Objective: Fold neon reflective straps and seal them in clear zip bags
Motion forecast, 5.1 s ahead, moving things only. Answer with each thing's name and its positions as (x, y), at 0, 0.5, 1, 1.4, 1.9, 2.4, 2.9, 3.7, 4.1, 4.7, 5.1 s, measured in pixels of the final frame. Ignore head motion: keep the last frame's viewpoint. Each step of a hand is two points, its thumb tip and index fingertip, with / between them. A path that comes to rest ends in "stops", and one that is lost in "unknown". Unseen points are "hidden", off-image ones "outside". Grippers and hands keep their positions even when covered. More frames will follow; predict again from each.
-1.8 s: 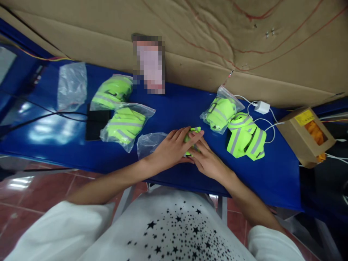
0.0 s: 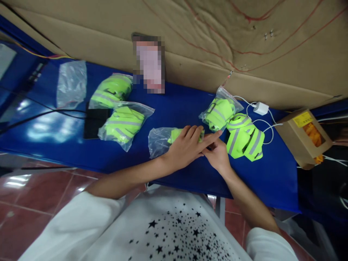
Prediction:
neon reflective strap: (184, 138) (183, 139) (170, 136) (175, 141) (171, 151) (172, 155) (176, 151) (176, 151) (177, 153) (178, 158) (178, 160)
clear zip bag: (166, 142) (163, 137) (166, 137) (175, 142) (171, 151) (173, 154) (177, 149) (177, 150) (178, 151) (178, 157) (179, 158)
left hand: (201, 150)/(220, 131) (190, 153)/(203, 126) (194, 147)/(210, 129) (195, 154)/(206, 125) (186, 138)/(191, 121) (182, 132)/(194, 137) (180, 122)/(190, 129) (186, 131)/(190, 127) (187, 131)/(191, 130) (187, 131)/(194, 135) (189, 133)/(195, 136)
right hand: (199, 144)/(201, 141) (193, 146)/(195, 144) (186, 160)/(183, 158) (191, 155)/(186, 152) (195, 149)/(198, 149) (196, 148)/(201, 151) (200, 142)/(207, 149) (201, 144)/(204, 148) (200, 144)/(203, 148) (197, 145)/(199, 148) (196, 145)/(197, 146)

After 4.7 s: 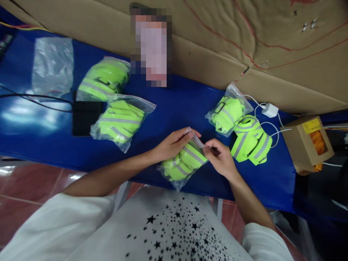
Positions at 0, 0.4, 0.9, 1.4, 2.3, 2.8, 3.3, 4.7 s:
neon reflective strap: (182, 162) (183, 163) (183, 166) (183, 166) (183, 166) (183, 166) (184, 163) (169, 129)
clear zip bag: (183, 160) (183, 162) (183, 165) (183, 164) (183, 164) (183, 164) (184, 162) (168, 128)
clear zip bag: (53, 67) (53, 67) (53, 67) (53, 67) (53, 67) (53, 67) (53, 67) (39, 65)
left hand: (195, 133)/(200, 137) (196, 136)/(201, 138) (201, 150)/(204, 141) (196, 136)/(197, 138) (196, 140)/(195, 139) (198, 144)/(196, 142) (195, 136)/(196, 140) (70, 92)/(65, 80)
right hand: (203, 148)/(205, 151) (202, 148)/(203, 149) (201, 149)/(202, 152) (201, 150)/(202, 151) (200, 150)/(202, 151) (202, 150)/(202, 151) (206, 144)/(202, 147) (194, 157)/(189, 150)

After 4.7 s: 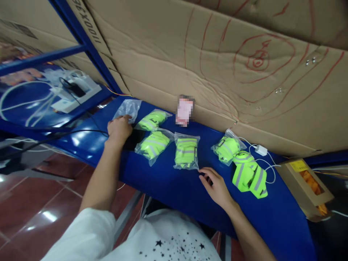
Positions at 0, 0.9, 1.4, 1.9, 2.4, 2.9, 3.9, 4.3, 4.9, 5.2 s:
neon reflective strap: (186, 153) (186, 153) (186, 153) (189, 148) (205, 138) stops
clear zip bag: (186, 152) (186, 152) (186, 152) (188, 147) (204, 137) stops
clear zip bag: (127, 112) (207, 167) (214, 149) (200, 147) (220, 137) stops
neon reflective strap: (250, 175) (250, 175) (250, 175) (245, 170) (254, 179) (272, 175) (207, 174) (200, 176) (217, 185) (207, 177)
left hand: (133, 124)/(133, 119) (197, 190)/(201, 186) (189, 182)/(196, 185) (188, 170)/(193, 165) (207, 154)/(211, 149) (224, 181)/(230, 162) (204, 177)/(203, 163) (201, 184)/(198, 161) (202, 195)/(206, 160) (211, 182)/(207, 162)
right hand: (202, 177)/(198, 172) (217, 168)/(212, 163) (239, 179)/(236, 172) (238, 171)/(249, 157) (249, 177)/(263, 167) (265, 179)/(284, 171) (252, 176)/(248, 168) (201, 186)/(208, 163) (216, 193)/(212, 195) (208, 192)/(200, 190)

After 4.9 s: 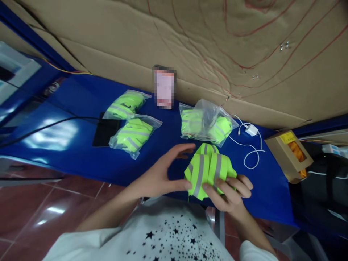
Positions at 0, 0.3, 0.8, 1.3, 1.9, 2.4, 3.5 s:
neon reflective strap: (209, 171) (199, 164) (204, 174) (205, 174) (202, 175) (203, 171) (196, 164)
left hand: (191, 189)/(194, 149) (201, 170)/(196, 149) (193, 175)/(205, 166) (190, 199)/(193, 155) (188, 179)/(201, 174) (184, 203)/(190, 150) (196, 183)/(202, 160)
right hand: (208, 182)/(203, 185) (200, 179)/(191, 179) (215, 174)/(205, 165) (210, 185)/(205, 188) (208, 182)/(209, 165) (210, 192)/(207, 197) (210, 173)/(201, 165)

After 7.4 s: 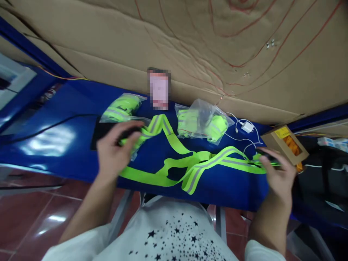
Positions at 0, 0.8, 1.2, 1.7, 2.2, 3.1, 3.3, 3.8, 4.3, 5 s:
neon reflective strap: hidden (189, 163) (189, 163) (192, 168) (189, 162) (188, 160) (189, 162) (188, 162) (193, 158) (203, 164)

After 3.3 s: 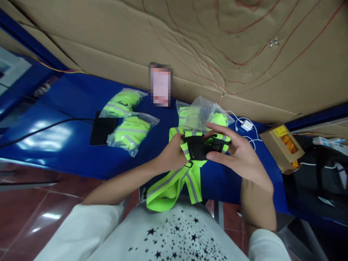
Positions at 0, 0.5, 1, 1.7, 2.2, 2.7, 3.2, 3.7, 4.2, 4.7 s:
neon reflective strap: (191, 157) (190, 158) (196, 153) (206, 158) (204, 157) (196, 162) (199, 157) (199, 153) (199, 152) (198, 155)
left hand: (208, 155)/(206, 143) (207, 162)/(199, 145) (212, 168)/(221, 164) (208, 187)/(227, 173) (216, 169)/(225, 161) (204, 147)/(212, 149) (209, 152)/(212, 145) (199, 140)/(211, 145) (202, 157)/(209, 145) (191, 141)/(199, 140)
right hand: (210, 157)/(208, 127) (191, 161)/(190, 132) (202, 149)/(202, 129) (209, 146)/(204, 126) (210, 144)/(206, 127) (207, 165)/(196, 139) (204, 144)/(197, 129) (204, 155)/(193, 136) (203, 145)/(198, 129) (212, 146)/(195, 141)

